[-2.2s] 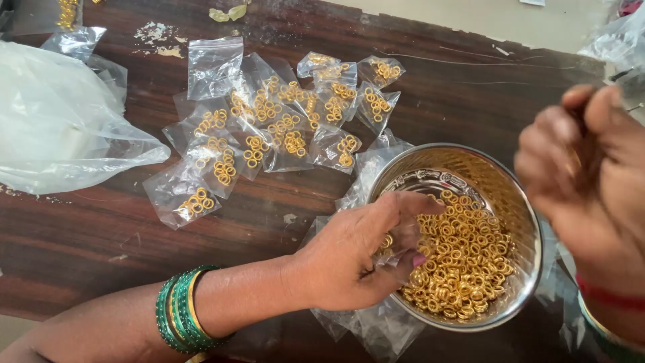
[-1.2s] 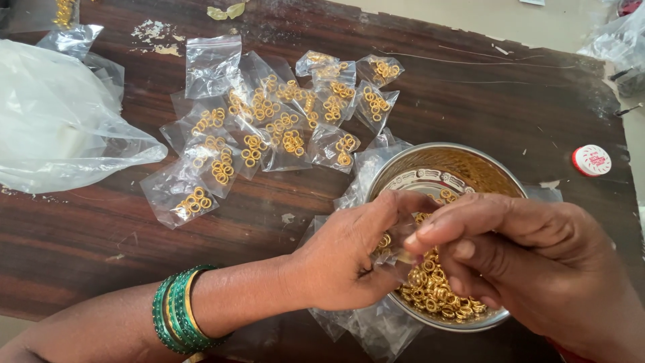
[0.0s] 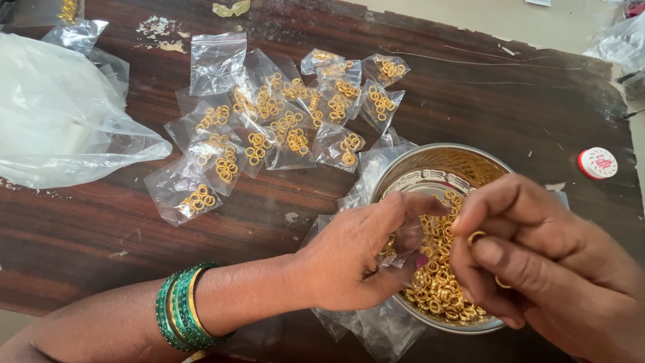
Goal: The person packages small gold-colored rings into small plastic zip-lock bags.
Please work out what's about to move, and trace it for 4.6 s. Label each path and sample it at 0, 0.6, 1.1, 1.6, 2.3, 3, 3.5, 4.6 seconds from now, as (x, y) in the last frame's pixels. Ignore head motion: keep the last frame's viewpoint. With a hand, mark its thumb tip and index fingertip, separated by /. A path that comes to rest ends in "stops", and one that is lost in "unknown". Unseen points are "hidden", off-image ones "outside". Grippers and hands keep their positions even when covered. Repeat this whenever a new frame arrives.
small clear plastic bag: (398, 246) (400, 248) (399, 248) (394, 229) (412, 222) (417, 224) (444, 71) (410, 72)
bunch of small gold rings: (482, 244) (530, 279) hidden hidden hidden hidden hidden hidden
left hand: (411, 265)/(436, 204) (414, 268)/(439, 207) (412, 270)/(436, 207) (381, 195)/(437, 175) (422, 240)/(426, 200) (422, 247)/(407, 213) (362, 180)/(359, 138) (287, 86)/(302, 79)
right hand: (499, 239)/(459, 216) (514, 239)/(490, 224) (484, 253)/(454, 199) (466, 224)/(466, 203) (445, 241)/(453, 232) (456, 229)/(447, 210) (461, 60)/(476, 60) (351, 201)/(340, 204)

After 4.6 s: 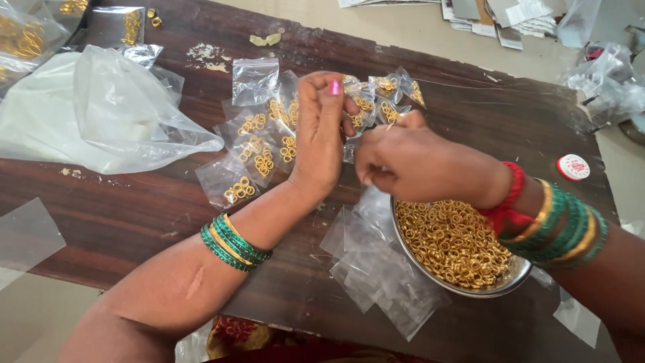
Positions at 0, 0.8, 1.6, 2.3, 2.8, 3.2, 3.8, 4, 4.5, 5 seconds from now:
small clear plastic bag: (374, 202) (434, 177) (432, 188) (412, 200) (410, 193) (409, 191) (414, 196) stops
bunch of small gold rings: hidden hidden hidden hidden hidden hidden (461, 196) (462, 185) (453, 186) (453, 182)
left hand: (333, 85)/(341, 82) (419, 179)/(403, 176) (424, 192)/(419, 188) (409, 218)/(440, 162) (418, 211)/(437, 159) (424, 217)/(435, 169) (421, 222)/(430, 175) stops
right hand: (376, 180)/(367, 183) (456, 177)/(437, 143) (454, 244)/(435, 210) (452, 240)/(426, 215) (438, 245)/(420, 223) (450, 223)/(432, 207) (473, 191)/(467, 184) (476, 189)/(466, 179) (467, 196)/(456, 180) (476, 190)/(464, 177)

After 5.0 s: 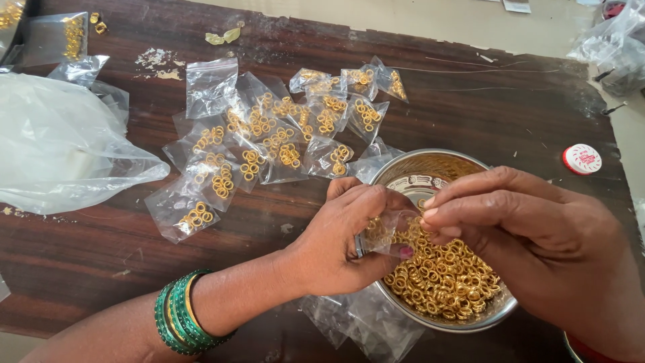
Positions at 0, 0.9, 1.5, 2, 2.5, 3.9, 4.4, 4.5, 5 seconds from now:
right hand: (455, 231)/(439, 217) (451, 241)/(439, 219) (456, 233)/(449, 211) (455, 212)/(441, 183) (428, 251)/(400, 233) (449, 252)/(428, 211) (438, 241)/(432, 228) (441, 237)/(437, 224) (427, 253)/(414, 240)

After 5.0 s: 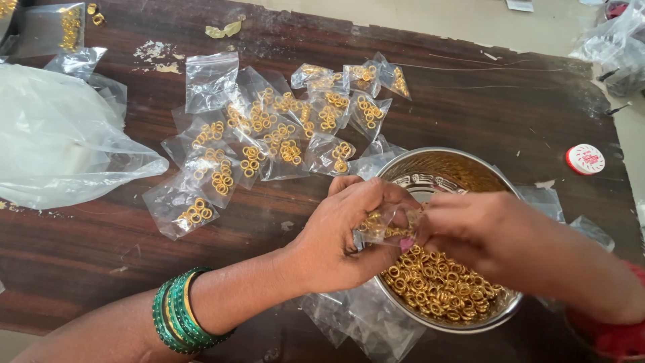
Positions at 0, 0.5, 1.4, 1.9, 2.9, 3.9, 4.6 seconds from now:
small clear plastic bag: (386, 226) (384, 225) (386, 230) (388, 231) (385, 235) (383, 230) (328, 176)
bunch of small gold rings: hidden (452, 184) (468, 198) (454, 212) hidden hidden hidden
left hand: (394, 249)/(407, 206) (396, 250)/(406, 204) (392, 255)/(406, 205) (400, 260)/(409, 209) (391, 261)/(406, 212) (397, 260)/(411, 204) (354, 164)/(354, 157)
right hand: (428, 251)/(415, 237) (463, 174)/(448, 173) (457, 213)/(443, 206) (464, 215)/(441, 196) (457, 211)/(441, 215) (428, 241)/(410, 237) (446, 225)/(422, 199)

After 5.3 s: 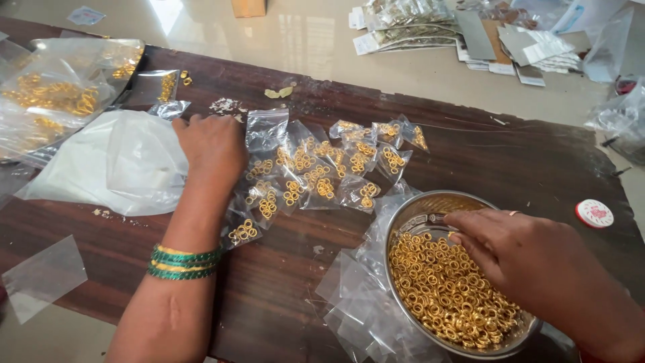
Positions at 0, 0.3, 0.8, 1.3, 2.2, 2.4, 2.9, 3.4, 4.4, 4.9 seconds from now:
small clear plastic bag: (295, 164) (273, 154) (239, 139) stops
small clear plastic bag: hidden hidden (363, 276) (365, 244) (422, 222) (422, 227) (427, 216) (431, 225) (421, 255) (414, 267)
left hand: (227, 142)/(231, 139) (267, 150)/(279, 120) (348, 270)/(350, 257) (333, 242)/(334, 228) (407, 242)/(416, 206) (402, 235)/(406, 234) (409, 236)/(392, 232) (419, 254)/(402, 229) (410, 242)/(410, 244) (412, 263)/(410, 257)
right hand: (457, 243)/(455, 224) (456, 244)/(452, 222) (452, 250)/(446, 225) (433, 258)/(426, 227) (452, 242)/(457, 237) (447, 237)/(437, 228) (459, 224)/(467, 193) (459, 233)/(464, 221) (447, 270)/(436, 244) (438, 290)/(425, 261)

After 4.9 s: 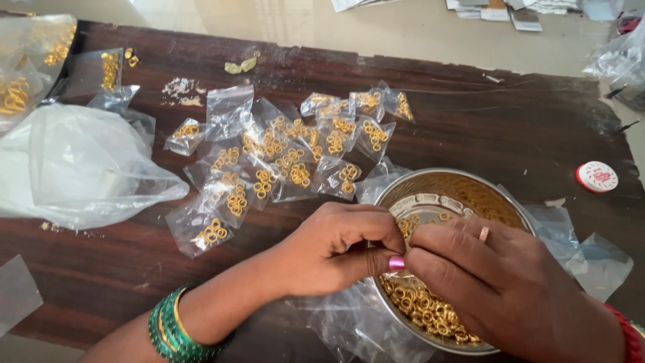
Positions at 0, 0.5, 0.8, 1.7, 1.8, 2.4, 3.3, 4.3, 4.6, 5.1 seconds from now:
small clear plastic bag: (400, 264) (400, 232) (398, 212) (404, 261) (403, 270) (389, 245) (388, 256) (387, 260) (386, 260) (381, 261)
left hand: (397, 261)/(394, 254) (375, 247)/(368, 243) (372, 243)/(367, 238) (394, 283)/(421, 214) (388, 280)/(430, 217) (403, 272)/(412, 220) (418, 305)/(413, 222) (418, 311)/(415, 210) stops
right hand: (428, 289)/(411, 259) (437, 311)/(412, 259) (447, 287)/(420, 234) (430, 312)/(399, 275) (427, 319)/(396, 282) (490, 279)/(464, 246) (460, 248)/(444, 228) (452, 277)/(419, 242) (455, 270)/(419, 235) (431, 288)/(400, 252)

